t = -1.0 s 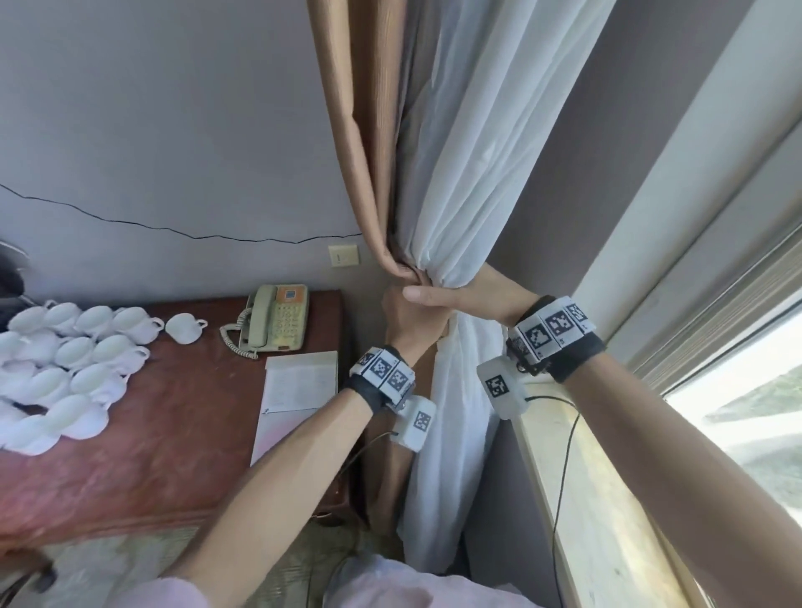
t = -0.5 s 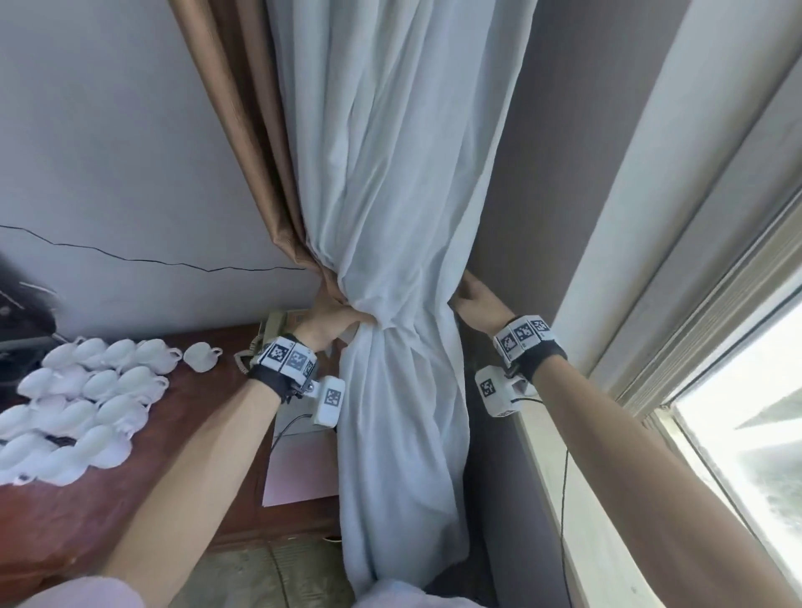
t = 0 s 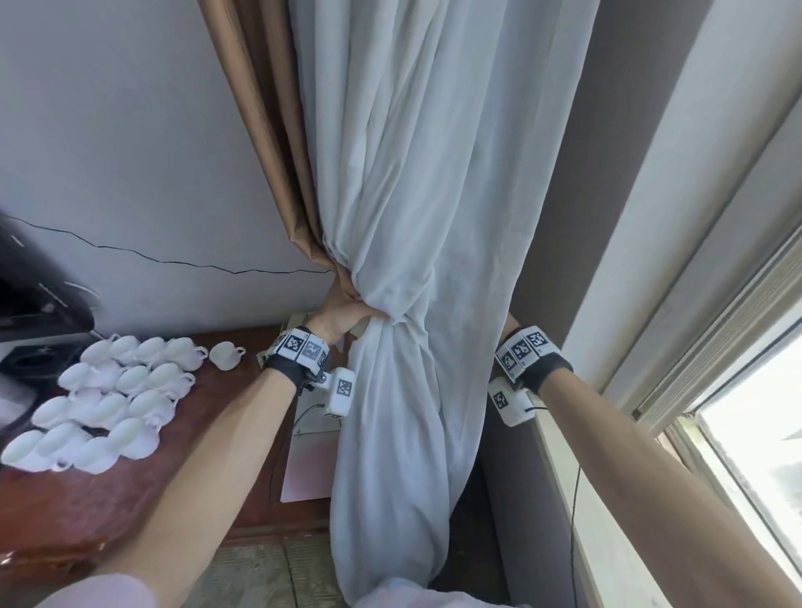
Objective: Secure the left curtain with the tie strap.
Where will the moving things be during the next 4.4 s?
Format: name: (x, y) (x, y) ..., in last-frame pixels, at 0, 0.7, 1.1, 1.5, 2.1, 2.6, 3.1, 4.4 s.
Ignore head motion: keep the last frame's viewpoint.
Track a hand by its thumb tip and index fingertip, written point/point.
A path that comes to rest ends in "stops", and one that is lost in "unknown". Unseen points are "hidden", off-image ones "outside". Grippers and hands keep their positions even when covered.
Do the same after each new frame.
tan and white curtain bunch: (388, 238) (429, 232) (454, 241) (478, 262) (434, 269) (492, 257) (503, 264) (475, 257)
tan fabric tie strap: hidden hidden (497, 338) (489, 330) (414, 352) (471, 354) (479, 348) (452, 345)
left hand: (397, 316)/(370, 271) (434, 300)/(400, 258) (481, 305)/(449, 303) (476, 353)/(463, 337) (421, 350)/(411, 332) (448, 353)/(454, 319) (471, 341)/(446, 328) (446, 328)/(450, 328)
right hand: (465, 311)/(457, 302) (536, 332)/(525, 322) (499, 344)/(490, 344) (467, 358)/(461, 353) (406, 375)/(421, 387) (479, 362)/(472, 360) (491, 380)/(498, 372) (447, 347)/(457, 356)

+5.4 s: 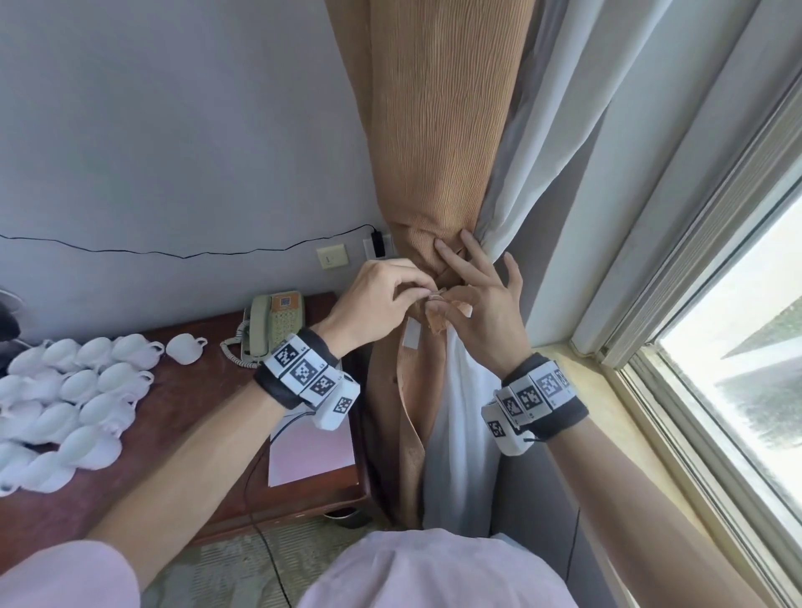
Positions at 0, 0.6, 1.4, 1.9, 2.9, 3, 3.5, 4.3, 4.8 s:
tan and white curtain bunch: (457, 213) (453, 217) (453, 233) (440, 232) (460, 221) (459, 222) (448, 216) (451, 228) (448, 216)
tan fabric tie strap: (435, 305) (440, 305) (450, 297) (436, 296) (457, 286) (456, 288) (443, 282) (463, 288) (442, 277)
left hand: (425, 289)/(430, 292) (434, 297)/(437, 293) (432, 291)/(439, 291) (422, 295)/(426, 290) (456, 325)/(458, 315) (448, 320)/(454, 315) (441, 303)/(439, 303) (454, 295)/(415, 243) (444, 281)/(413, 257)
right hand: (432, 301)/(432, 307) (435, 296)/(439, 305) (459, 288)/(477, 280) (437, 302)/(438, 291) (465, 279)/(467, 286) (465, 276)/(466, 283) (449, 267)/(458, 279) (461, 291)/(490, 271) (451, 270)/(483, 244)

